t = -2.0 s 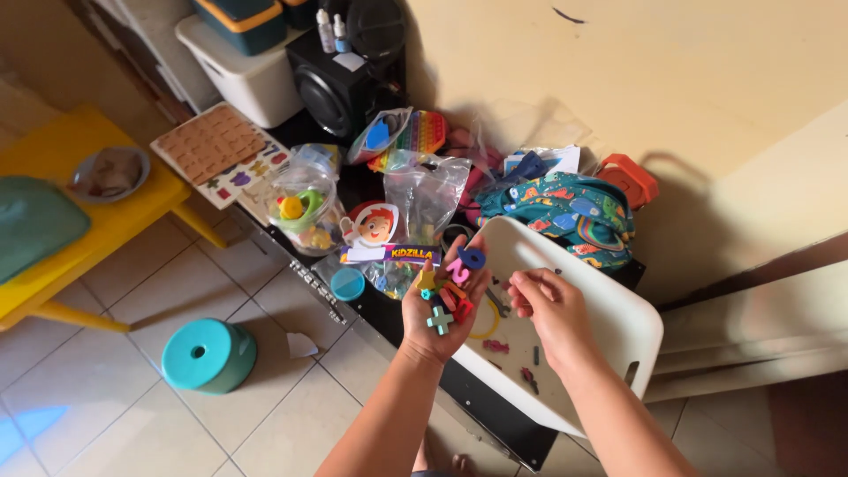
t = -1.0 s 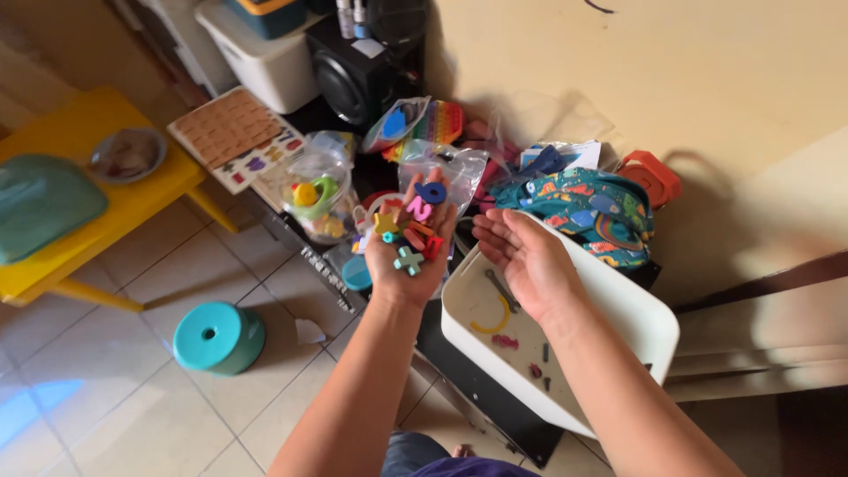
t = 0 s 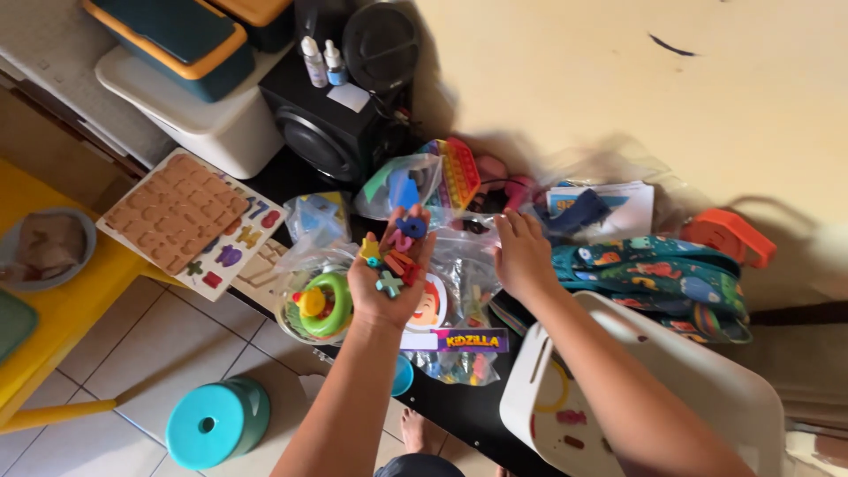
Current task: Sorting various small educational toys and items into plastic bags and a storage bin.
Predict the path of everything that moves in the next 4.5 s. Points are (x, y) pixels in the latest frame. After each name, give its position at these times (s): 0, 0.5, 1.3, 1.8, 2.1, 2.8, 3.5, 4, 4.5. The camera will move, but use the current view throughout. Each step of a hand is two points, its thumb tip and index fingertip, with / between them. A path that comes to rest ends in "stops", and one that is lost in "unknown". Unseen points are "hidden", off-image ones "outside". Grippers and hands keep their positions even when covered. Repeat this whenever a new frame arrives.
handful of colorful toy numbers and shapes: (394, 254) (396, 248) (469, 259) (470, 285) (480, 283) hidden hidden hidden hidden
clear zip bag with Kidzilla label: (461, 285) (462, 279) (478, 304) (473, 316) (478, 316) (471, 270) stops
left hand: (371, 233)/(402, 206) (377, 224)/(407, 200) (453, 237)/(482, 229) (457, 259)/(469, 265) (456, 252)/(467, 260) (558, 330)/(552, 304) (543, 369)/(545, 323) stops
right hand: (496, 248)/(497, 215) (505, 240)/(500, 236) (501, 301)/(488, 285) (492, 324)/(484, 310) (498, 325)/(490, 310) (603, 374)/(591, 351) (590, 364)/(585, 356) (565, 351)/(572, 346) (560, 366)/(559, 355)

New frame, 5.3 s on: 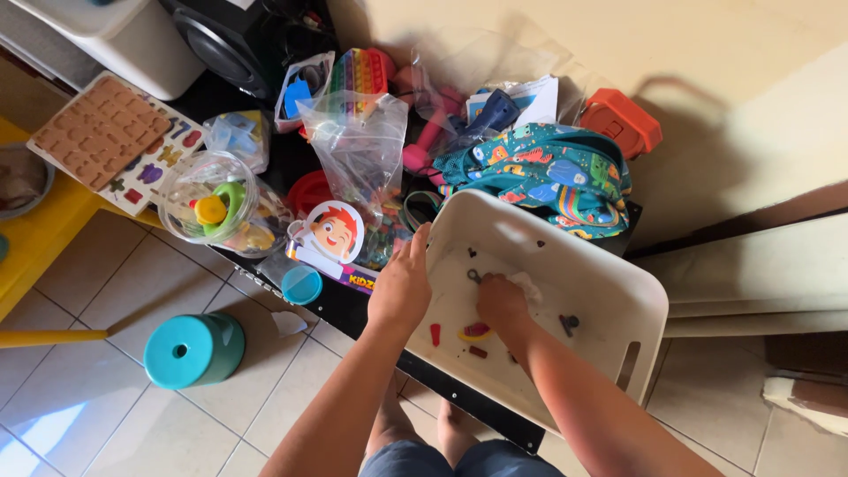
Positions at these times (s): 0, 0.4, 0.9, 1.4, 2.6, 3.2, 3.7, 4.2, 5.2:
yellow curved plastic piece: (468, 337) (469, 336) (472, 293) (447, 320) (331, 164) (368, 147) (362, 148) (251, 149) (374, 171)
small gray toy wrench: (476, 278) (481, 278) (472, 272) (457, 278) (253, 56) (300, 31) (302, 52) (141, 106) hidden
small pink marker cap: hidden hidden hidden hidden (442, 177) (471, 181) (467, 181) (375, 163) (486, 191)
left hand: (415, 272)/(423, 227) (414, 274)/(423, 228) (422, 261)/(424, 226) (420, 243)/(420, 225) (316, 97)/(309, 95) (353, 86)/(357, 70) (349, 99)/(354, 86) (213, 135)/(211, 129) (333, 146)/(340, 140)
right hand: (489, 298)/(493, 286) (484, 304)/(494, 286) (487, 289)/(485, 293) (481, 280)/(470, 281) (418, 171)/(418, 175) (451, 174)/(450, 172) (446, 175)/(446, 173) (351, 162)/(352, 163) (461, 184)/(457, 185)

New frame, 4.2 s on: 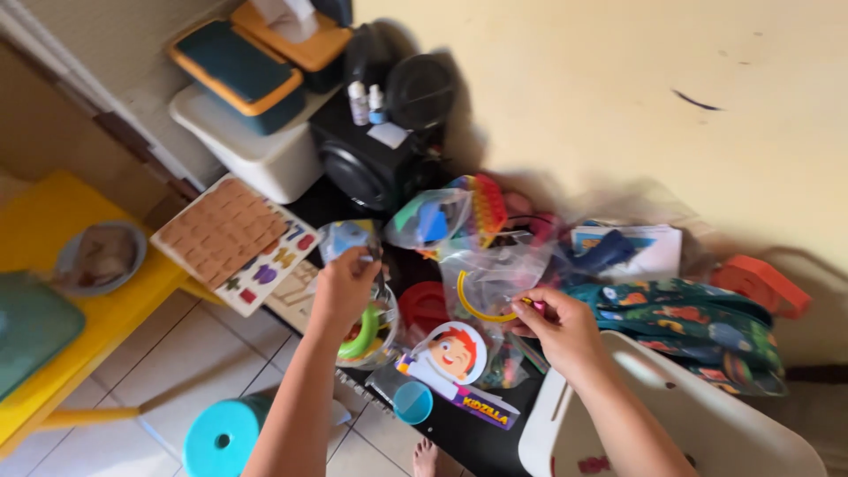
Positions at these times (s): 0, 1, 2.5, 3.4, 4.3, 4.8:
yellow curved plastic piece: (472, 310) (583, 338) (700, 363) (694, 372) hidden hidden
small pink marker cap: (538, 306) (664, 351) hidden hidden (818, 356) (543, 357)
left hand: (377, 264)/(371, 257) (528, 303)/(528, 294) (644, 380)/(644, 331) (649, 377)/(646, 331) (523, 348)/(522, 331) (476, 362)/(474, 345)
right hand: (518, 305)/(513, 303) (641, 342)/(629, 339) (729, 380)/(726, 377) (729, 365)/(714, 359) (816, 367)/(814, 348) (552, 363)/(540, 348)

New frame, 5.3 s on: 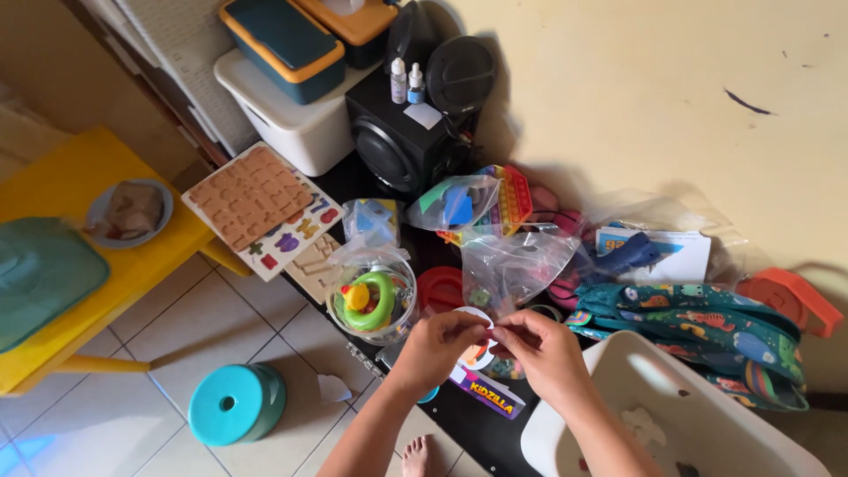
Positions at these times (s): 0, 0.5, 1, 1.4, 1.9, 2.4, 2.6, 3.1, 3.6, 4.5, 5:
small pink marker cap: (492, 331) (516, 325) (745, 425) outside outside outside outside outside outside hidden hidden
left hand: (479, 332)/(484, 325) (514, 316)/(518, 321) (729, 433)/(726, 411) outside outside outside outside outside outside unknown
right hand: (500, 332)/(497, 330) (557, 328)/(543, 336) outside/(769, 460) outside unknown

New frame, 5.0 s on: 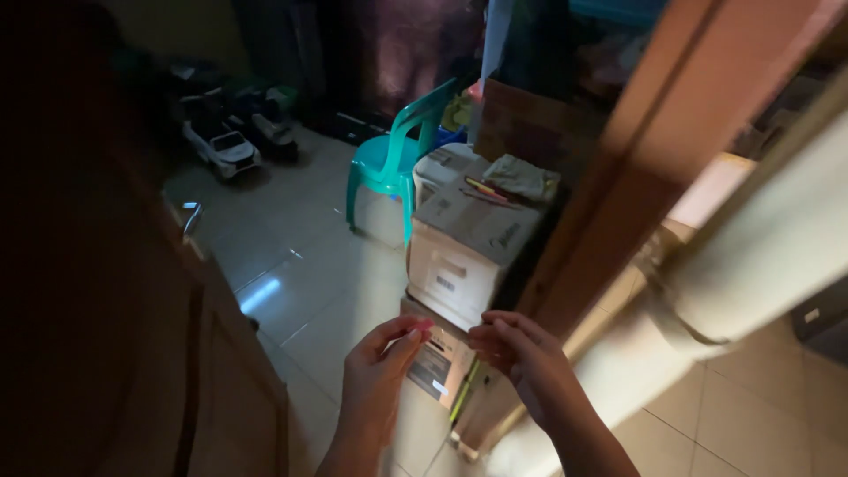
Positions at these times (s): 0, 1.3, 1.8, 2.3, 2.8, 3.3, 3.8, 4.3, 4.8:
small pink marker cap: (423, 325) (506, 178) (513, 163) (513, 167) (510, 174) (511, 173) (513, 157) (503, 142) (502, 163)
pink-red marker: (485, 189) (485, 189) (485, 189) (485, 189) (491, 188) (497, 163) (497, 151) (494, 150) (492, 162)
left hand: (413, 335)/(416, 320) (479, 178)/(484, 176) (499, 197)/(497, 195) (492, 190)/(492, 188) (483, 191)/(483, 188) (491, 167)/(493, 166) (492, 158)/(496, 155) (490, 154)/(493, 156) (489, 163)/(494, 162)
right hand: (506, 324)/(489, 316) (506, 199)/(509, 203) (515, 185)/(518, 189) (517, 189)/(521, 190) (515, 195)/(518, 197) (517, 193)/(518, 196) (519, 179)/(518, 181) (509, 164)/(507, 168) (509, 184)/(507, 186)

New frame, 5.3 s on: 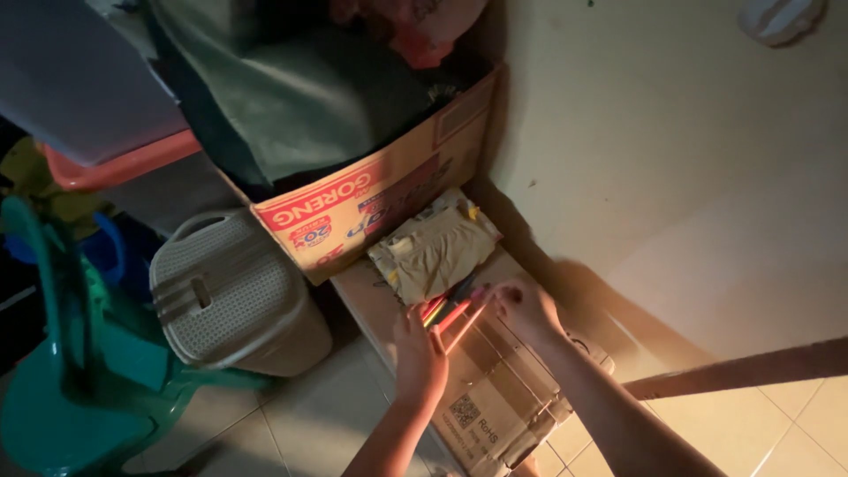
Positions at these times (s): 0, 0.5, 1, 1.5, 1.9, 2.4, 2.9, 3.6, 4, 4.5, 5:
pink-red marker: (452, 317) (479, 308) (479, 308) hidden hidden hidden hidden hidden hidden hidden hidden
left hand: (435, 327)/(425, 301) (451, 316)/(458, 287) (641, 347)/(654, 356) outside outside outside outside outside outside unknown
right hand: (498, 293)/(494, 296) (476, 315)/(469, 316) (614, 351)/(596, 359) outside outside outside outside unknown

